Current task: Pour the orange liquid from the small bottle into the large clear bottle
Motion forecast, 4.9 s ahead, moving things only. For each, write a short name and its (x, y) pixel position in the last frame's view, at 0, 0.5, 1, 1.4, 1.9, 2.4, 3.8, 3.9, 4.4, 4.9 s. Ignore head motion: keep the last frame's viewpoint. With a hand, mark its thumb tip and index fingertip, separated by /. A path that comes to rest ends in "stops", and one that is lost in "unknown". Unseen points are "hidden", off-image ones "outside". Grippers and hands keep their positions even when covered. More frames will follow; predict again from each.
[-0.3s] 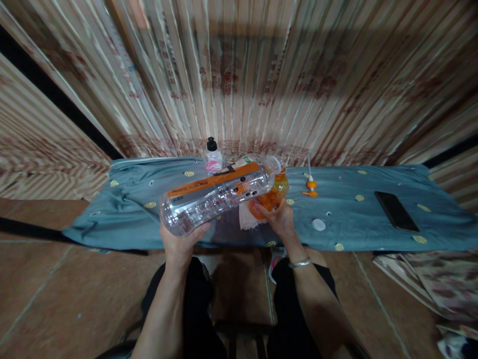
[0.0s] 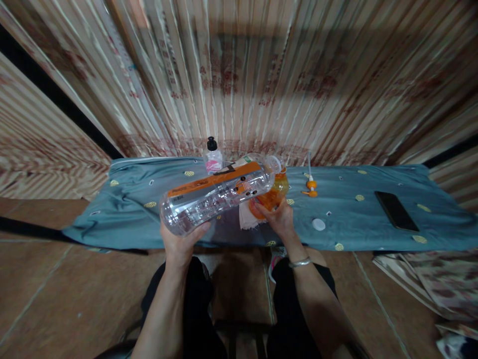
left hand: (211, 222)/(175, 192) (210, 221)/(177, 192) (208, 221)/(173, 193) (206, 224)/(163, 195) (203, 224)/(166, 196) (203, 225)/(166, 197) (206, 223)/(170, 196) (206, 222)/(171, 197) (207, 221)/(172, 198) (207, 222)/(166, 193)

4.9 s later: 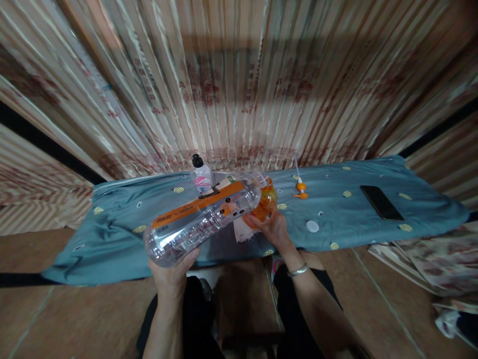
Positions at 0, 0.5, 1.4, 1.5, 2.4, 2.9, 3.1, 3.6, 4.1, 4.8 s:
left hand: (199, 247)/(154, 220) (200, 246)/(158, 220) (202, 248)/(155, 215) (203, 248)/(155, 216) (201, 244)/(166, 221) (200, 244)/(160, 218) (200, 244)/(169, 221) (199, 245)/(171, 221) (198, 244)/(177, 228) (200, 245)/(168, 221)

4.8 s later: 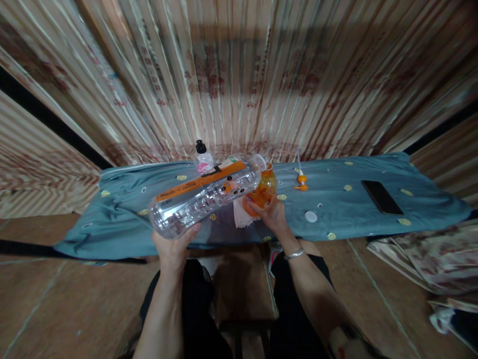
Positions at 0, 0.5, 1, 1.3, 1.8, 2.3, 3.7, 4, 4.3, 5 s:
left hand: (201, 222)/(172, 199) (199, 221)/(179, 205) stops

